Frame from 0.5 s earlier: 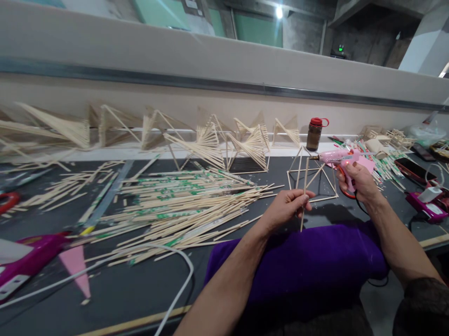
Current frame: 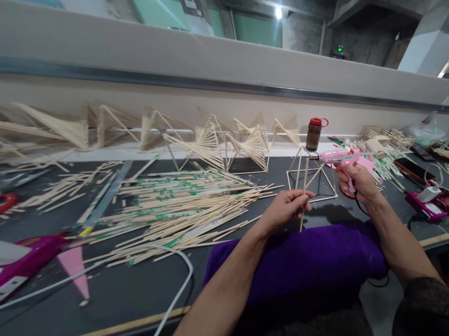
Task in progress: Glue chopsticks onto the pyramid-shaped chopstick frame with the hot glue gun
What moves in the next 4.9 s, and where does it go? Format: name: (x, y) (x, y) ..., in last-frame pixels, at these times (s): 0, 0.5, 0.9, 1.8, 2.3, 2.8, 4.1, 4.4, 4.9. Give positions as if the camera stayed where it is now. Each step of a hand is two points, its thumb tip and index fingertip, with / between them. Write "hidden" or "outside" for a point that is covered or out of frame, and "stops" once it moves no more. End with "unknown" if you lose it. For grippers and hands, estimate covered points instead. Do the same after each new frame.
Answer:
pink hot glue gun: (340, 158) (340, 159) (343, 158) (323, 177) (321, 180) (321, 180) (327, 181) (372, 144) (375, 169)
wooden chopstick: (304, 193) (303, 191) (298, 188) (255, 169) (257, 168) (257, 168) (261, 168) (262, 166) (274, 169)
left hand: (312, 197)/(314, 200) (311, 196)/(310, 195) (305, 190)/(298, 193) (260, 160)/(258, 165) (263, 162)/(262, 166) (263, 162)/(261, 166) (265, 161)/(261, 167) (272, 164)/(268, 169) (285, 170)/(280, 173)
right hand: (345, 164)/(340, 171) (345, 164)/(339, 171) (349, 166)/(341, 173) (327, 184)/(330, 196) (323, 187)/(332, 200) (323, 188)/(334, 200) (328, 187)/(334, 199) (376, 150)/(363, 159) (367, 170)/(372, 174)

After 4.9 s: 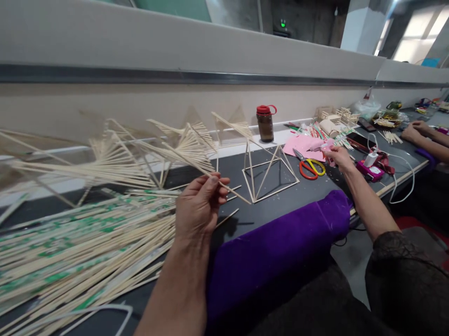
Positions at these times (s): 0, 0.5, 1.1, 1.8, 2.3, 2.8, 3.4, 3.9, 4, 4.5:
pink hot glue gun: (327, 149) (327, 152) (315, 166) hidden hidden hidden hidden hidden hidden hidden
wooden chopstick: (210, 175) (210, 176) (233, 179) (259, 155) (263, 170) (254, 158) (253, 162) stops
left hand: (225, 173)/(219, 178) (226, 176)/(222, 178) (243, 182)/(242, 184) (240, 147)/(242, 143) (252, 146)/(251, 141) stops
right hand: (321, 151)/(326, 154) (326, 154)/(331, 153) (247, 172)/(248, 178) (253, 145)/(257, 146) (258, 160)/(258, 162) (249, 149)/(250, 148) (246, 157)/(249, 151) stops

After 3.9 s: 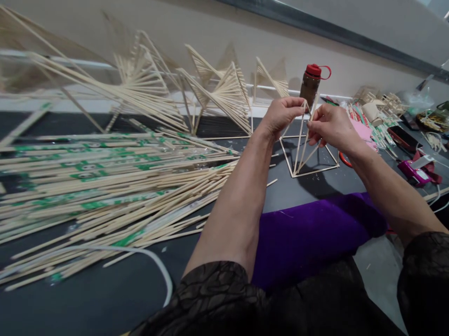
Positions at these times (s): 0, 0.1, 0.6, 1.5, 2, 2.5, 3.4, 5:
wooden chopstick: (308, 133) (308, 133) (307, 132) (308, 131) (309, 139) (306, 139) stops
right hand: (302, 126)/(306, 120) (303, 126)/(306, 121) (301, 125)/(304, 120) (306, 123)/(304, 119) (308, 127)/(307, 131) (303, 126)/(301, 131) (304, 130)/(302, 133) (313, 106)/(308, 107)

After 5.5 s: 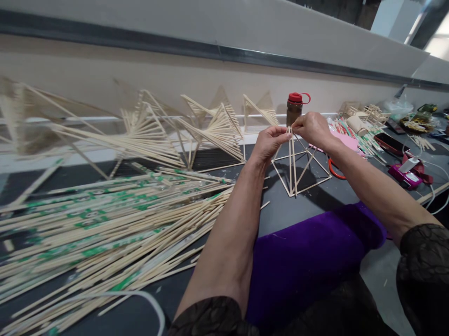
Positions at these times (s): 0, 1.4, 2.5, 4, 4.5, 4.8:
left hand: (294, 136)/(290, 133) (293, 182)/(288, 176) (295, 192)/(298, 187) stops
right hand: (296, 128)/(292, 128) (299, 191)/(297, 190) (300, 190)/(297, 190) (297, 189)/(296, 188) stops

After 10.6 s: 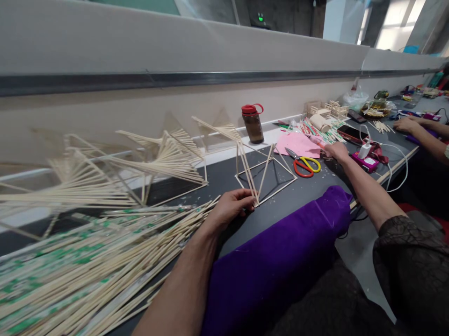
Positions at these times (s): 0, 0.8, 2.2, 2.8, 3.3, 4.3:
pink hot glue gun: (321, 145) (296, 180) (285, 188) (284, 188) (286, 196) (276, 217)
right hand: (327, 150)/(329, 155) (299, 188)/(301, 187) (287, 195)/(291, 189) (287, 197)/(292, 191) (291, 206)/(294, 198) (289, 218)/(277, 212)

